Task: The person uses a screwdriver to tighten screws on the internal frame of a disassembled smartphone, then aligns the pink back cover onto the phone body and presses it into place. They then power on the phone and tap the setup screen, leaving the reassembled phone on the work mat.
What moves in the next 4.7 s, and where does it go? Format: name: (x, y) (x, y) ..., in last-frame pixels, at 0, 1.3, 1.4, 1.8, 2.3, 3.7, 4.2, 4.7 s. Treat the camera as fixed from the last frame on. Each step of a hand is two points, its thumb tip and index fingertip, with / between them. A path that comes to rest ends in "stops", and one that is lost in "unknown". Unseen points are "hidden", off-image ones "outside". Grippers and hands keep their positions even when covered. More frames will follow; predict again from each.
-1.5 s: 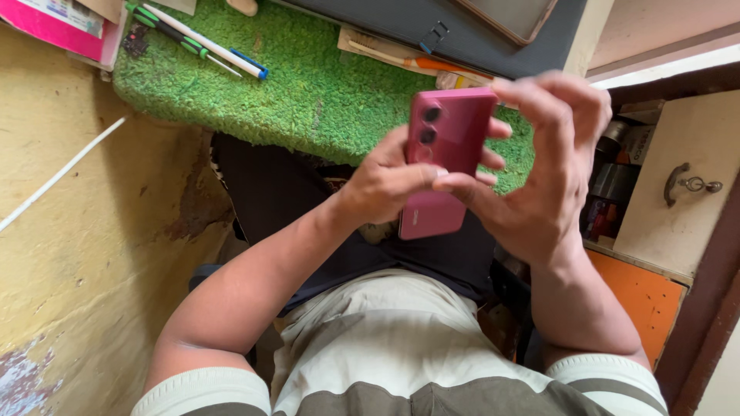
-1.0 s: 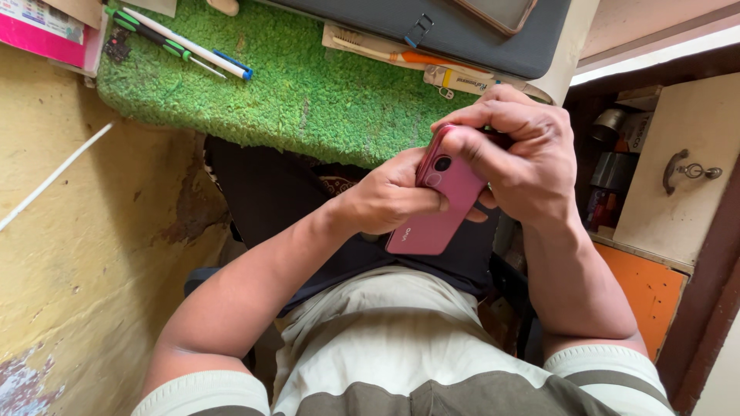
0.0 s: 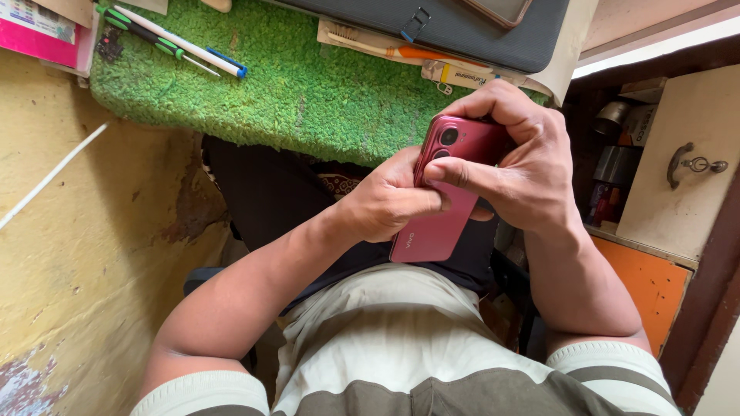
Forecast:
pink smartphone: (446, 188) (451, 180) (452, 183) (454, 194) (471, 163) (466, 130) (455, 143) (444, 165)
left hand: (440, 202)/(479, 158) (436, 209)/(482, 163) (430, 212)/(482, 161) (425, 213)/(482, 172) (456, 170)/(469, 141) (430, 151)/(432, 112) (442, 157)/(436, 131) (454, 172)/(462, 136)
right hand: (428, 167)/(451, 126) (472, 168)/(459, 149) (476, 173)/(461, 152) (471, 189)/(475, 161) (469, 161)/(485, 136) (516, 125)/(498, 101) (476, 141)/(478, 116) (445, 161)/(453, 144)

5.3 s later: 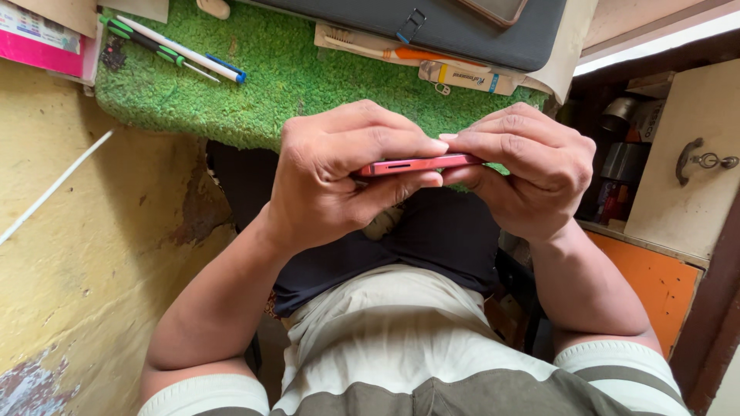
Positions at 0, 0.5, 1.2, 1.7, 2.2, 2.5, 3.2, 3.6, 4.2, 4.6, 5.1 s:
pink smartphone: (419, 165) (438, 159) (428, 140) (419, 130) (457, 151) (473, 150) (456, 147) (439, 142) (428, 161) (419, 169) (412, 157)
left hand: (437, 177)/(437, 145) (430, 178)/(423, 154) (410, 157)/(398, 139) (391, 148)/(380, 125) (439, 158)/(449, 129) (444, 162)/(443, 139) (428, 168)/(422, 146) (406, 158)/(403, 135) (445, 166)/(448, 139) (423, 173)/(420, 157) (404, 163)/(402, 147)
right hand: (441, 167)/(453, 133) (460, 163)/(491, 122) (515, 118)/(509, 91) (520, 124)/(512, 85) (471, 148)/(484, 128) (465, 160)/(505, 123) (490, 150)/(476, 122) (471, 142)/(459, 115) (436, 157)/(442, 131) (419, 172)/(428, 144) (432, 148)/(432, 129)

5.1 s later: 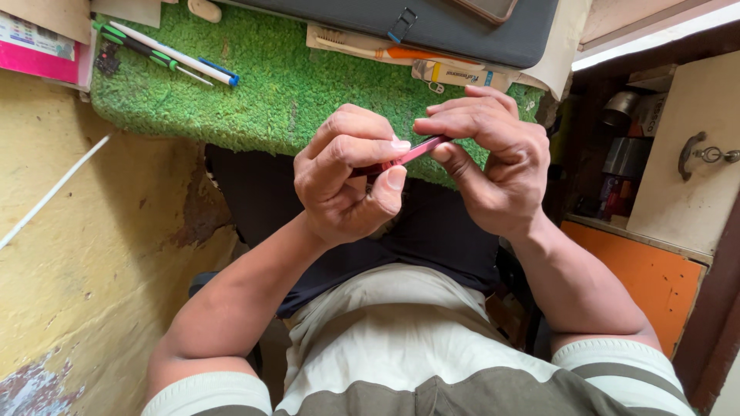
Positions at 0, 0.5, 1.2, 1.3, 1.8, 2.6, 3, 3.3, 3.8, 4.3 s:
pink smartphone: (407, 156) (406, 145) (407, 137) (406, 133) (411, 127) (424, 130) (439, 138) (440, 142) (442, 142) (441, 150)
left hand: (398, 163)/(396, 147) (390, 154)/(389, 140) (380, 148)/(382, 134) (377, 144)/(377, 130) (359, 132)/(357, 124) (408, 150)/(406, 119) (421, 154)/(416, 132) (423, 157)/(418, 136) (426, 156)/(419, 132) (430, 161)/(427, 141)
right hand: (427, 147)/(427, 128) (450, 131)/(445, 114) (485, 119)/(464, 102) (486, 116)/(465, 102) (478, 129)/(467, 95) (484, 124)/(495, 99) (468, 135)/(489, 111) (478, 137)/(482, 122) (472, 142)/(484, 124) (455, 150)/(467, 131)

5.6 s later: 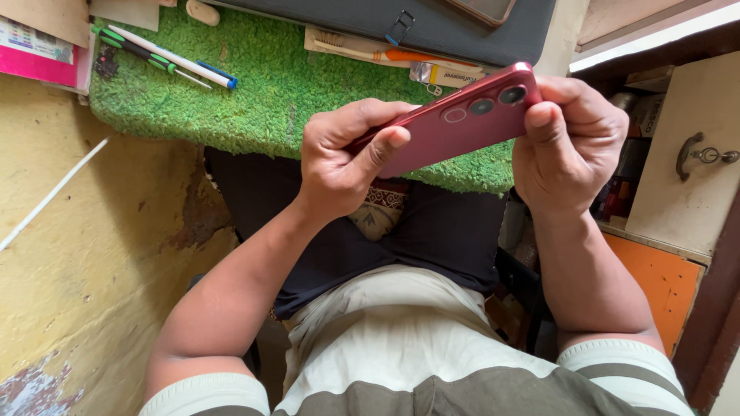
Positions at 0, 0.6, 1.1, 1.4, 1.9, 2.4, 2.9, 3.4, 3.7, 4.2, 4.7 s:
pink smartphone: (445, 127) (471, 140) (461, 135) (463, 133) (451, 138) (429, 132) (413, 112) (399, 109) (390, 104) (372, 95) (331, 89)
left hand: (403, 138)/(412, 111) (442, 163)/(446, 117) (434, 152)/(432, 134) (449, 151)/(445, 112) (439, 140)/(438, 121) (436, 143)/(429, 101) (405, 120)/(391, 101) (394, 107)/(355, 77) (378, 89)/(337, 70) (324, 89)/(356, 32) (272, 42)/outside
right hand: (543, 115)/(528, 96) (505, 148)/(496, 125) (507, 140)/(496, 120) (510, 128)/(502, 112) (489, 137)/(485, 112) (458, 137)/(463, 120) (446, 128)/(454, 105) (434, 129)/(448, 110) (445, 140)/(461, 119) (397, 189)/(405, 167) (449, 88)/(446, 77)

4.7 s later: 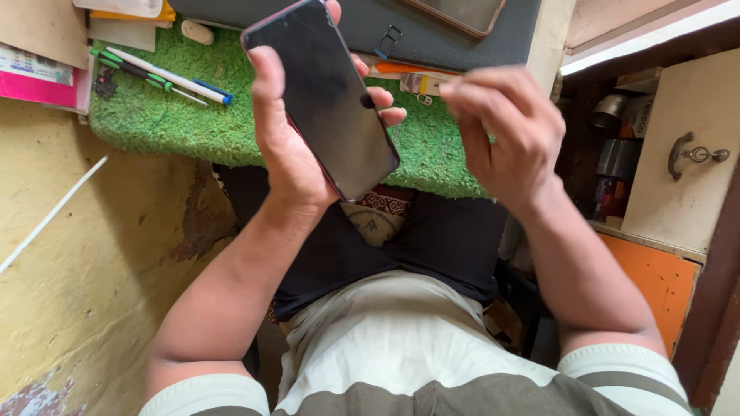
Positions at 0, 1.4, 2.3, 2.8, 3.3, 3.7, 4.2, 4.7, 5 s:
pink smartphone: (324, 102) (359, 132) (365, 130) (364, 130) (366, 130) stops
left hand: (264, 60)/(329, 15) (385, 123)/(378, 131) (387, 120)/(382, 129) (396, 118)/(387, 127) stops
right hand: (439, 97)/(435, 87) (421, 127)/(424, 122) (442, 114)/(441, 111) (434, 127)/(409, 115) (427, 125)/(435, 122) (432, 126)/(432, 125) (425, 125)/(425, 123) (427, 129)/(429, 125) (429, 127)/(433, 127)

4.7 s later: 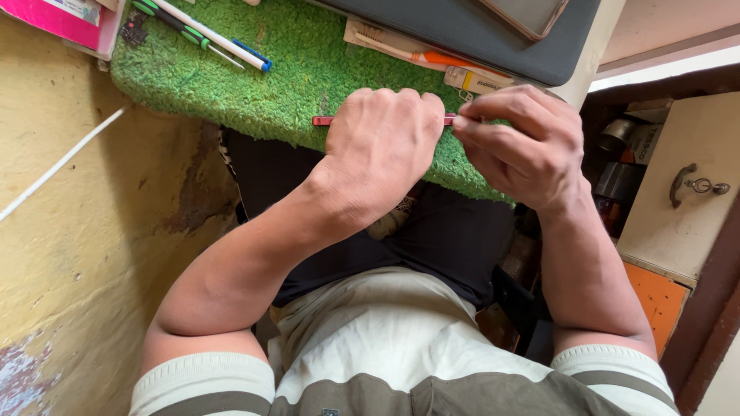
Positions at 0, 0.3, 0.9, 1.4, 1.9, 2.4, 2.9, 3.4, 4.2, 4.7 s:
pink smartphone: (395, 120) (397, 118) (397, 119) (457, 98) (421, 74) (421, 78) (420, 77) (418, 71) (419, 76) (422, 70)
left hand: (424, 118)/(414, 122) (425, 115)/(415, 120) (423, 115)/(413, 118) (437, 127)/(433, 117) (373, 26)/(453, 74) (343, 1)/(461, 63) (358, 18)/(454, 57) (356, 17)/(451, 43) (360, 15)/(455, 54) (407, 63)/(418, 47)
right hand: (456, 126)/(461, 122) (457, 125)/(464, 125) (463, 119)/(462, 119) (523, 99)/(563, 84) (515, 94)/(542, 78) (470, 118)/(488, 108) (437, 165)/(452, 123) (424, 175)/(413, 155) (427, 173)/(434, 140) (420, 162)/(444, 121)

